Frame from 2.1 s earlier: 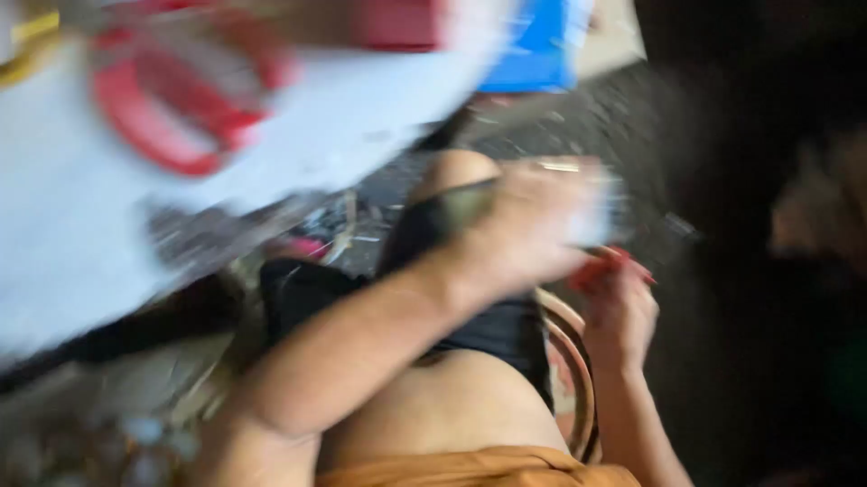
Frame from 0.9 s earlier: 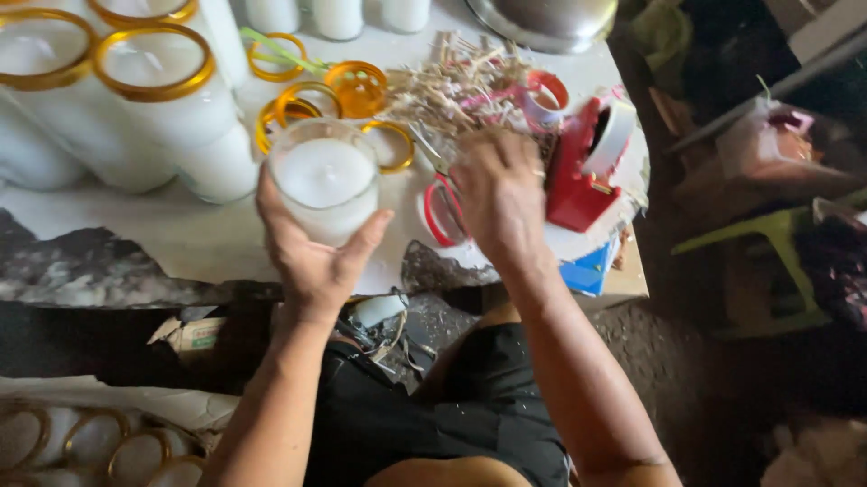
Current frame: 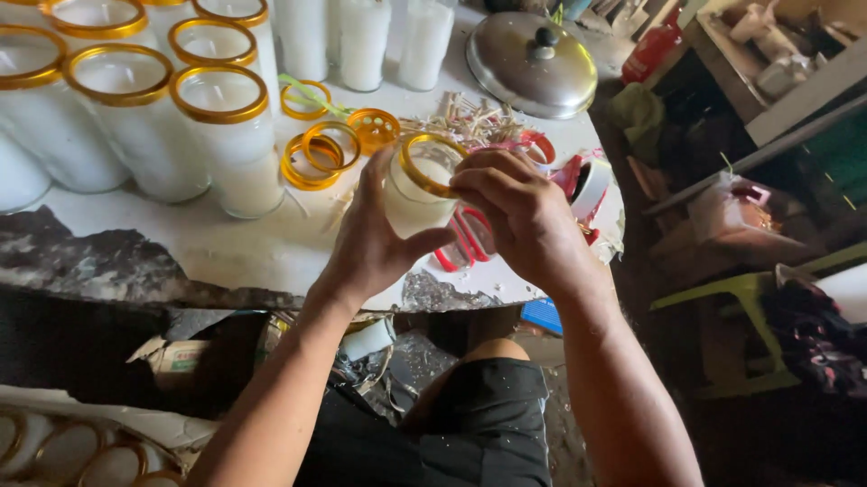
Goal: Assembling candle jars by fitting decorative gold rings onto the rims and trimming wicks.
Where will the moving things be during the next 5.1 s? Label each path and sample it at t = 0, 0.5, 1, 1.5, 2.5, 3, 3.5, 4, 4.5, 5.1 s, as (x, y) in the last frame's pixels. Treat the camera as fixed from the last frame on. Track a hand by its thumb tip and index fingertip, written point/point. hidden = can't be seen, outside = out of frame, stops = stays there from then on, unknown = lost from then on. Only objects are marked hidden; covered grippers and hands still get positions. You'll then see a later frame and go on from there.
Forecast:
white candle in glass jar: (420, 193) (415, 210) (410, 230) (413, 227) (415, 217) (415, 217) (415, 217) (415, 217) (415, 217) (430, 213)
gold ring: (436, 165) (425, 172) (424, 184) (424, 181) (423, 183) (423, 183) (423, 183) (423, 183) (423, 183) (434, 180)
strip of clear tape: hidden hidden hidden hidden (599, 217) (575, 332) (568, 342) (462, 244) (479, 227) (487, 232)
left hand: (454, 234)/(392, 140) (446, 222)/(405, 138) (412, 240)/(425, 144) (421, 232)/(405, 141) (589, 257)/(593, 281) (581, 230)/(592, 264) (571, 240)/(580, 257) (364, 213)/(371, 217) (377, 189)/(382, 182) (417, 177)/(399, 141)
right hand: (457, 191)/(450, 189) (439, 200)/(434, 193) (435, 221)/(451, 170) (461, 206)/(464, 157) (591, 220)/(615, 200) (564, 436)/(601, 455) (561, 434)/(581, 422) (563, 261)/(562, 265) (556, 246)/(556, 243) (552, 256)/(552, 253)

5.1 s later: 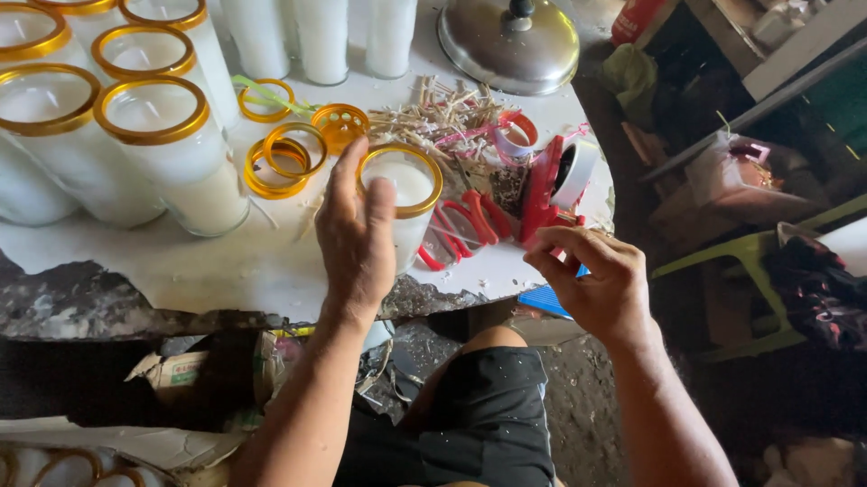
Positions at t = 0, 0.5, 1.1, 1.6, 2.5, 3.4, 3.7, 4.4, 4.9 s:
white candle in glass jar: (401, 214) (399, 219) (349, 225) (364, 226) (358, 224) (365, 221) (364, 226) (363, 224) (369, 219)
gold ring: (400, 180) (401, 181) (350, 186) (362, 190) (356, 191) (368, 186) stops
strip of clear tape: (461, 230) (479, 221) (387, 202) (409, 214) (405, 254) hidden hidden hidden hidden
left hand: (378, 180)/(359, 141) (436, 214)/(385, 143) (370, 248)/(292, 144) (401, 237)/(336, 141) (395, 240)/(323, 141) (391, 232)/(333, 147) (379, 244)/(342, 149) (376, 232)/(346, 136) (380, 245)/(325, 152)
right hand: (533, 248)/(532, 246) (533, 207)/(542, 198) (407, 225)/(399, 168) (427, 217)/(435, 213) (412, 257)/(419, 259) (413, 158)/(391, 137) (402, 166)/(380, 146) (421, 175)/(401, 148) (495, 200)/(500, 201)

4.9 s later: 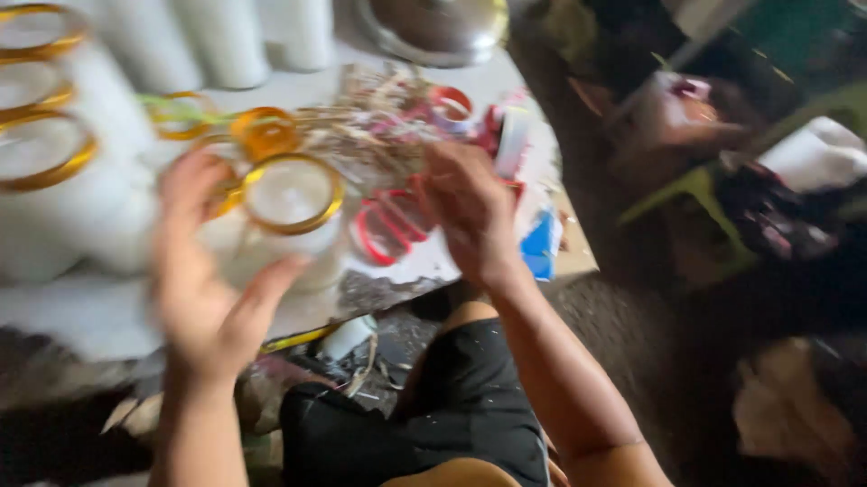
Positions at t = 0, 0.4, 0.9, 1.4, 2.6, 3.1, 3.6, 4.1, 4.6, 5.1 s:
white candle in glass jar: (298, 223) (298, 223) (298, 223) (298, 223) (298, 223) (293, 228) (253, 247) (249, 248) (253, 266) (253, 255)
gold ring: (291, 193) (291, 193) (291, 193) (291, 193) (291, 193) (289, 198) (244, 217) (241, 220) (243, 225) (247, 216)
strip of clear tape: hidden (504, 165) (494, 296) (499, 304) (340, 277) (369, 212) (274, 250) (309, 223) hidden hidden
left hand: (300, 253)/(219, 167) (499, 216)/(510, 246) (501, 193)/(517, 217) (485, 213)/(500, 231) (283, 248)/(201, 177) (331, 246)/(252, 177) (307, 252)/(181, 179) (299, 264)/(193, 176) (245, 298)/(176, 166) (272, 249)/(232, 168)
right hand: (421, 184)/(426, 184) (507, 176)/(521, 153) (500, 402)/(531, 411) (515, 386)/(527, 375) (417, 295)/(409, 285) (400, 190)/(438, 209) (274, 262)/(251, 246) (328, 216)/(327, 223) (293, 202)/(290, 182) (282, 174)/(254, 157)

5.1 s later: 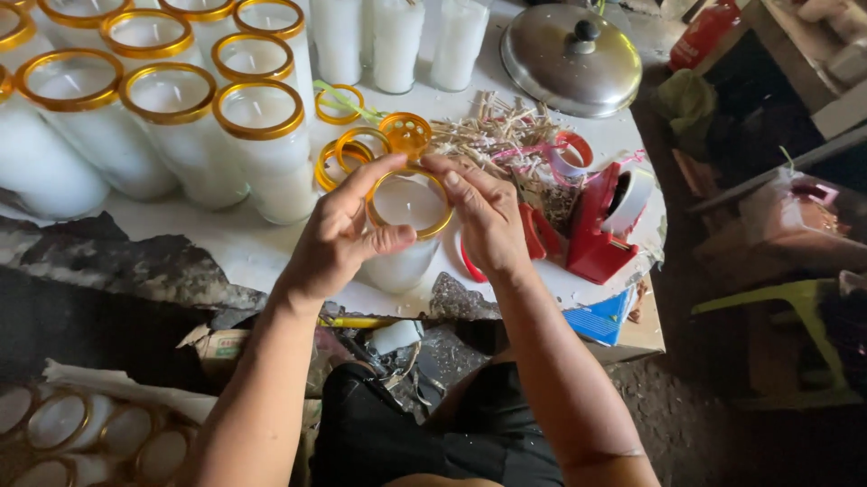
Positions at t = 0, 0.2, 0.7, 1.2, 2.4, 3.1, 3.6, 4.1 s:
white candle in glass jar: (402, 237) (405, 236) (401, 229) (145, 188) (125, 171) (125, 172) (113, 170) (137, 184)
gold ring: (409, 203) (411, 201) (405, 202) (114, 152) (100, 136) (104, 139) (93, 136) (117, 139)
white candle in glass jar: (396, 45) (396, 45) (396, 45) (396, 45) (396, 45) (396, 45) (347, 16) (419, 120)
wooden wick-holder stick: hidden hidden hidden (379, 213) (429, 124) hidden hidden hidden
left hand: (418, 237)/(406, 160) (414, 234)/(408, 158) (433, 272)/(374, 194) (224, 208)/(104, 185) (197, 200)/(92, 192) (198, 202)/(91, 186) (185, 200)/(84, 181) (196, 200)/(87, 203)
right hand: (444, 175)/(423, 155) (442, 176)/(425, 160) (449, 232)/(449, 222) (424, 249)/(428, 229) (431, 150)/(443, 166) (387, 20)/outside (347, 33)/(350, 21) (450, 82)/(464, 76)

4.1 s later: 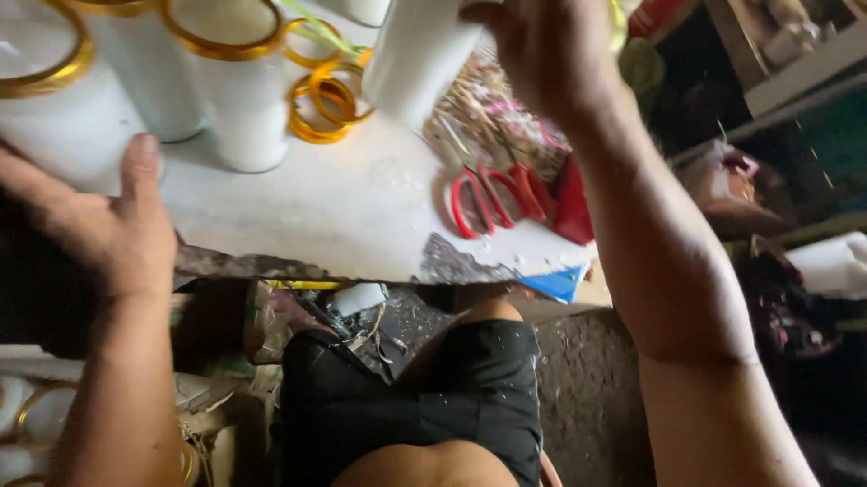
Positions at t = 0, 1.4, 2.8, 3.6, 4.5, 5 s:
red-handled scissors: (477, 187) (568, 183) (552, 190) (508, 231) (531, 203) (531, 203)
white candle in glass jar: (420, 57) (443, 170) (444, 166) (440, 168) (467, 204) (472, 241)
left hand: (141, 137)/outside (460, 218)/(396, 130) (457, 219)/(414, 143) (455, 213)/(393, 134) (470, 243)/(428, 161) (451, 260)/(453, 175)
right hand: (469, 12)/(487, 5) (576, 199)/(561, 146) (541, 233)/(552, 161) (483, 235)/(490, 188) (436, 255)/(489, 151) (481, 294)/(512, 185)

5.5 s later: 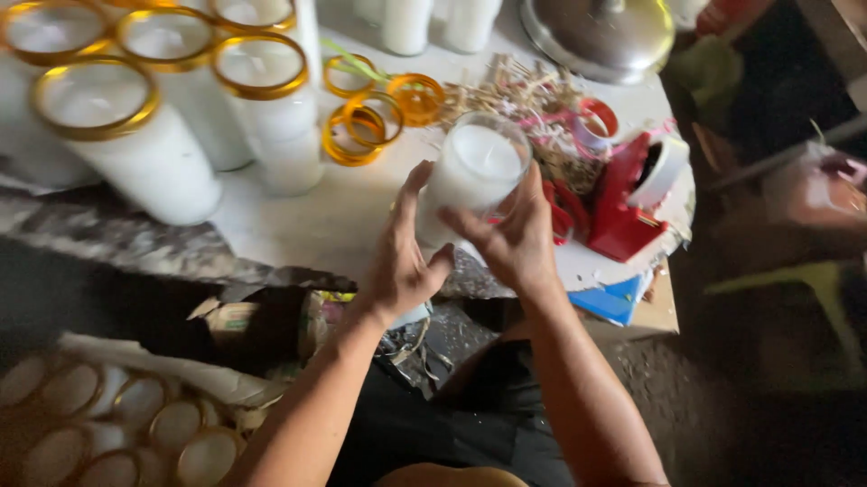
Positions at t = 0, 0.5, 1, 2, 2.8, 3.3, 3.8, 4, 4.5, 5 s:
white candle in glass jar: (470, 183) (479, 177) (479, 177) (367, 278) (341, 279) (363, 271) (379, 264) (381, 271) (395, 275) (401, 275)
gold ring: (373, 119) (372, 123) (464, 286) (442, 261) (479, 194) (464, 206) (466, 197) (462, 220) (422, 268) (425, 219)
left hand: (444, 248)/(424, 162) (386, 145)/(397, 136) (446, 280)/(447, 280) (368, 332)/(301, 294) (291, 303)/(313, 296) (379, 330)/(310, 286) (384, 327)/(306, 280) (396, 337)/(304, 278) (391, 326)/(329, 284) (394, 333)/(345, 299)
right hand: (444, 210)/(502, 145) (479, 248)/(548, 194) (481, 282)/(482, 250) (450, 273)/(445, 229) (466, 229)/(515, 172) (458, 213)/(498, 161) (459, 226)/(517, 163) (454, 255)/(512, 193) (412, 304)/(445, 221) (446, 259)/(469, 215)

